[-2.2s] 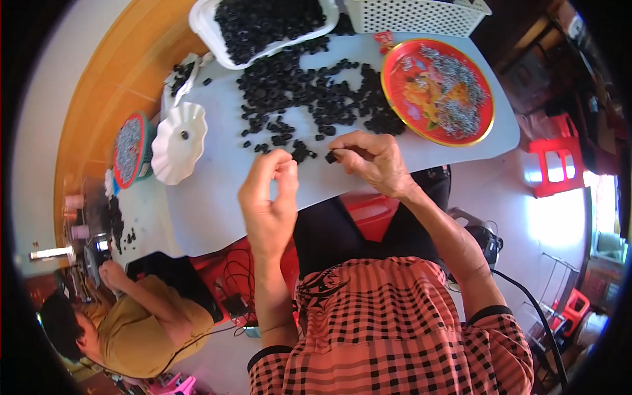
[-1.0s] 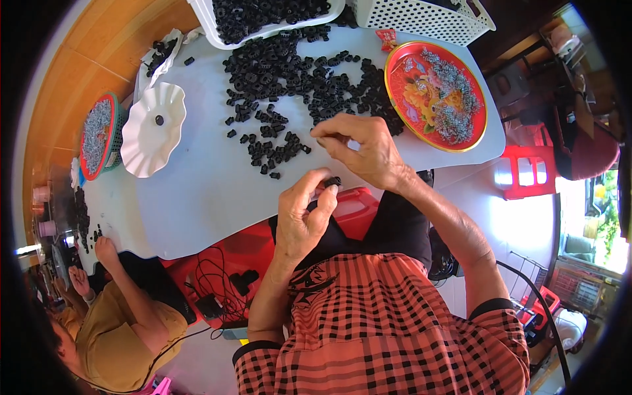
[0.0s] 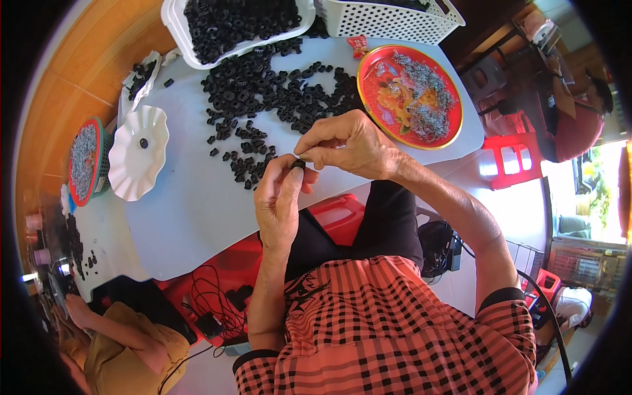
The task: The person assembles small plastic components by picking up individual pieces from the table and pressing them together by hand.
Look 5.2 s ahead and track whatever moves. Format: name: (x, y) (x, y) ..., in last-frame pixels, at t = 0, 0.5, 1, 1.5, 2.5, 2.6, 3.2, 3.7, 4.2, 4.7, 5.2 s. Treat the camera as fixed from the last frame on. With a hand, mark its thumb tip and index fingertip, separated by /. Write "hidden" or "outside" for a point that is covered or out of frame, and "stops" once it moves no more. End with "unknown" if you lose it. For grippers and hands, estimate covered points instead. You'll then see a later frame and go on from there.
black plastic housing: (298, 164) (314, 159) (321, 155) (320, 154) (318, 150) (321, 151) (322, 152) (317, 145) (323, 143) (315, 156) (313, 155)
small black plastic insert: (300, 158) (323, 156) hidden hidden hidden hidden hidden hidden hidden hidden hidden
left hand: (295, 170)/(303, 158) (314, 165)/(315, 155) (322, 159)/(327, 147) (321, 156)/(326, 150) (320, 151)/(325, 144) (322, 153)/(328, 146) (323, 153)/(330, 148) (315, 149)/(323, 143) (316, 148)/(328, 155) (311, 159)/(316, 165) (303, 155)/(314, 159)
right hand: (309, 157)/(302, 153) (331, 149)/(322, 144) (335, 149)/(325, 146) (333, 151)/(320, 147) (332, 145)/(321, 141) (335, 145)/(324, 141) (339, 148)/(326, 145) (337, 155)/(324, 130) (328, 155)/(323, 124) (316, 170)/(311, 140) (312, 171)/(312, 140)

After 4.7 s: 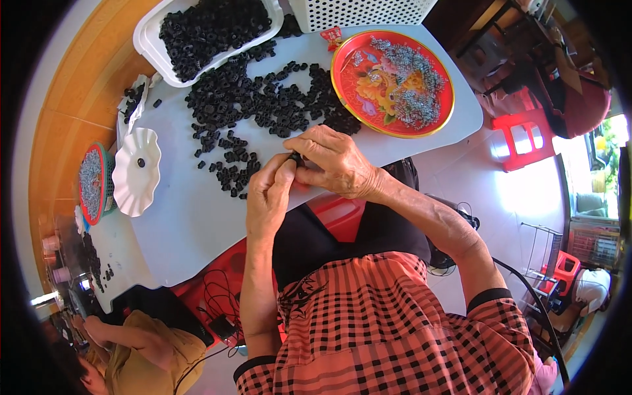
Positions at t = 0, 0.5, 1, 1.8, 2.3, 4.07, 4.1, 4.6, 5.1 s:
left hand: (291, 162)/(300, 166) (283, 158)/(297, 160) (279, 156)/(295, 160) (308, 195)/(311, 189) (314, 217)/(317, 212) (310, 148)/(322, 150) (314, 149)/(326, 152) (306, 152)/(314, 152) (311, 155)/(318, 153)
right hand: (299, 171)/(288, 142) (295, 173)/(288, 143) (293, 178)/(293, 149) (256, 181)/(239, 170) (253, 193)/(239, 187) (372, 82)/(372, 79) (373, 84)/(374, 81) (356, 68)/(357, 66) (345, 77)/(353, 78)

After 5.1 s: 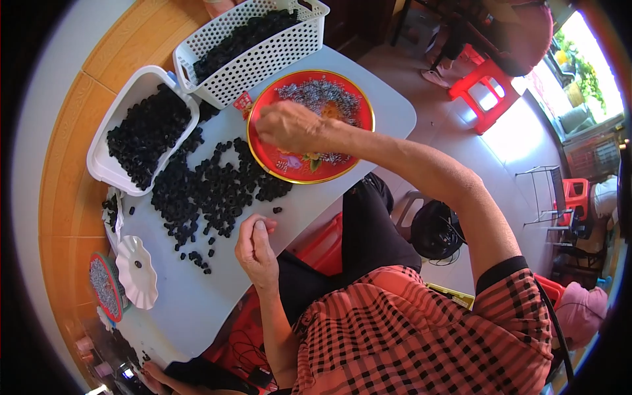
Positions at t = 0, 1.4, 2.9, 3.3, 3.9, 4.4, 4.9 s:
left hand: (257, 223)/(264, 218) (260, 222)/(266, 218) (206, 246)/(197, 230) (223, 173)/(224, 163) (214, 212)/(215, 201) (221, 207)/(222, 197) (229, 206)/(223, 196)
right hand: (266, 136)/(274, 133) (270, 144)/(268, 141) (251, 241)/(244, 239) (258, 256)/(248, 250) (254, 249)/(248, 246) (255, 242)/(246, 241) (253, 241)/(245, 239)

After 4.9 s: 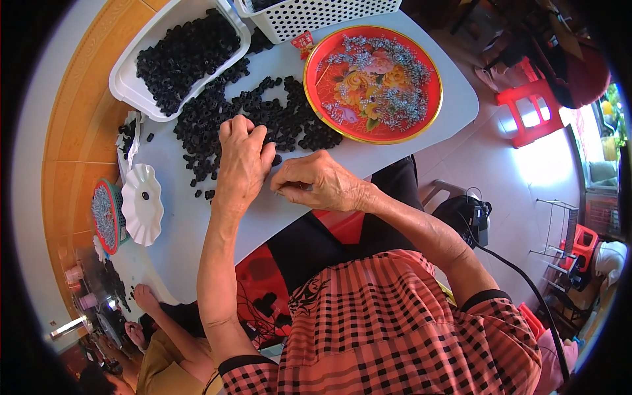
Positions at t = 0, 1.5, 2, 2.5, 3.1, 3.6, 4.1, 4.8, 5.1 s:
black plastic housing: hidden (277, 175) (289, 176) (268, 226) (256, 230) (242, 199) (264, 175) stops
small black plastic insert: hidden hidden hidden hidden (227, 202) (244, 192) hidden hidden hidden
left hand: (267, 146)/(263, 134) (282, 181)/(278, 169) (286, 179)/(294, 169) (268, 233)/(270, 217) (254, 238)/(257, 222) (239, 207)/(243, 192) (263, 180)/(270, 167) (266, 174)/(270, 165) (265, 175)/(269, 165)
right hand: (287, 189)/(278, 185) (294, 173)/(283, 167) (296, 172)/(292, 166) (249, 176)/(239, 174) (234, 201)/(231, 196) (252, 191)/(244, 186) (271, 168)/(261, 168) (275, 167)/(267, 165) (275, 165)/(267, 165)

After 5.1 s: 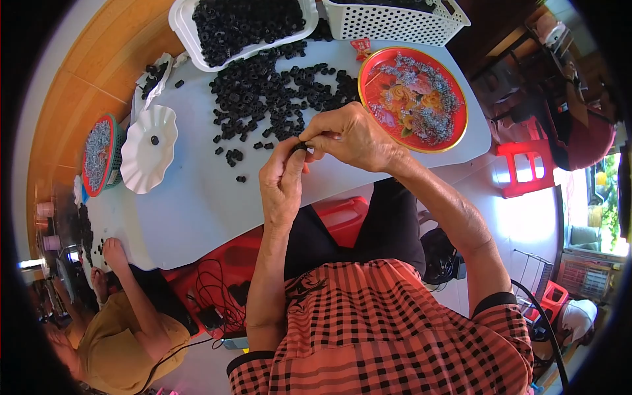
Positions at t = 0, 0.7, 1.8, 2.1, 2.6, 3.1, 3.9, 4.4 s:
left hand: (300, 149)/(304, 142) (296, 146)/(303, 138) (284, 146)/(298, 146) (282, 144)/(296, 153) (283, 151)/(309, 149) (311, 190)/(311, 181) (303, 185)/(303, 176) (261, 139)/(262, 127)
right hand: (314, 142)/(305, 140) (305, 142)/(296, 141) (300, 162)/(290, 134) (298, 163)/(294, 135) (317, 141)/(314, 117) (297, 59)/(288, 48) (258, 112)/(250, 110) (273, 120)/(267, 114)

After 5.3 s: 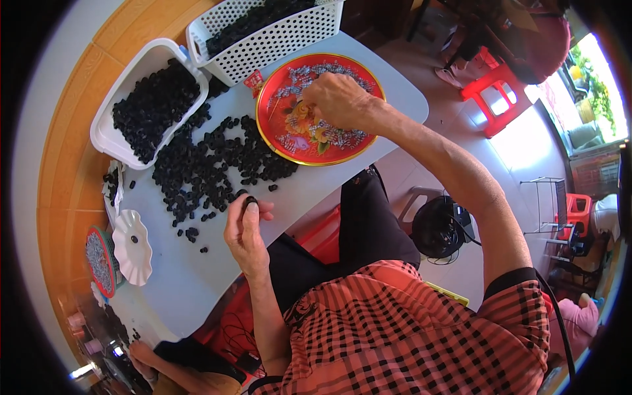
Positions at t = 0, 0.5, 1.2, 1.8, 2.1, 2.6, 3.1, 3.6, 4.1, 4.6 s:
black plastic housing: (251, 201) (253, 197) (241, 206) (214, 261) (221, 226) (239, 196) (246, 188) (253, 188) (248, 189) (248, 183)
small black plastic insert: hidden hidden hidden (213, 235) (218, 214) (242, 191) hidden hidden hidden hidden
left hand: (248, 205)/(251, 196) (251, 202)/(256, 188) (242, 210)/(247, 198) (213, 267)/(215, 253) (217, 232)/(222, 219) (238, 199)/(246, 190) (247, 189)/(251, 178) (254, 189)/(258, 177) (247, 191)/(256, 179) (249, 187)/(249, 176)
right hand: (316, 108)/(311, 100) (260, 184)/(254, 182) (237, 199)/(241, 199) (222, 230)/(214, 227) (223, 217)/(216, 213) (247, 188)/(237, 189) (253, 177)/(246, 179) (262, 182)/(255, 184) (257, 180)/(250, 184) (257, 173)/(246, 176)

